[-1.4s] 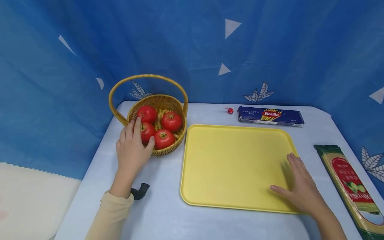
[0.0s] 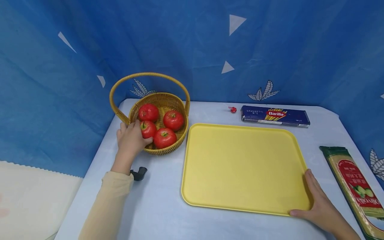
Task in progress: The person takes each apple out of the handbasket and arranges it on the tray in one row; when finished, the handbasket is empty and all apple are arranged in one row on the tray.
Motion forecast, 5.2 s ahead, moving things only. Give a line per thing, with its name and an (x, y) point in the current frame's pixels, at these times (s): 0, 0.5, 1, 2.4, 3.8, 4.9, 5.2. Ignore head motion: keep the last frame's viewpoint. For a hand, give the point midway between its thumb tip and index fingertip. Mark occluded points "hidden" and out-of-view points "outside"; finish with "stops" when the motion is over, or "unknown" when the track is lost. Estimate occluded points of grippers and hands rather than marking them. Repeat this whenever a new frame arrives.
red apple: (146, 129) (147, 130) (146, 127) (208, 131) (286, 147) (291, 151) (291, 151)
left hand: (143, 130) (144, 132) (143, 128) (208, 132) (289, 148) (295, 152) (295, 151)

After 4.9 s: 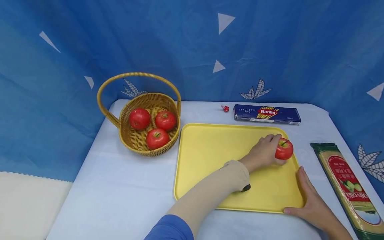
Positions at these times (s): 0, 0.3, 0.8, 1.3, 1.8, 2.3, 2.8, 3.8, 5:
red apple: (158, 139) (158, 139) (158, 139) (158, 139) (158, 139) (159, 137) (158, 137) (187, 131) (254, 147)
left hand: (286, 149) (287, 149) (288, 151) (206, 135) (158, 131) (159, 135) (159, 136) (190, 130) (259, 147)

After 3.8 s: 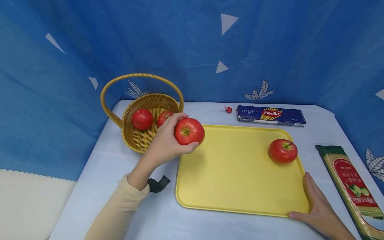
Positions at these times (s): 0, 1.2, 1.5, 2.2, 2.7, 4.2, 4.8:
red apple: (189, 132) (257, 149) stops
left hand: (192, 131) (262, 149) (263, 150) (263, 148) (257, 142) (167, 120) (167, 120)

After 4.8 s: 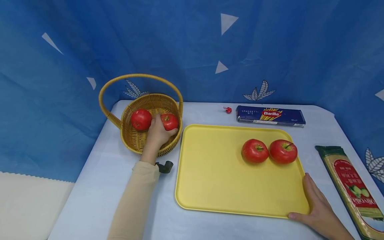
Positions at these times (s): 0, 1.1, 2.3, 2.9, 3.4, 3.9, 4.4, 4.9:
red apple: (169, 123) (179, 120) (227, 145) stops
left hand: (166, 121) (180, 120) (228, 145) (230, 147) (224, 142) (156, 124) (140, 119) (142, 120)

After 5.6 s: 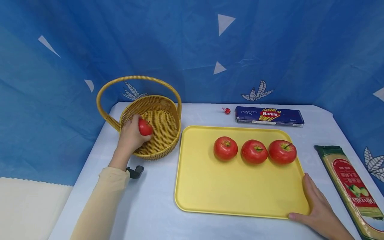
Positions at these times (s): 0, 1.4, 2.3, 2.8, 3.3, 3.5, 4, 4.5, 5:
red apple: (143, 128) (183, 136) (199, 148) stops
left hand: (143, 127) (186, 134) (202, 147) stops

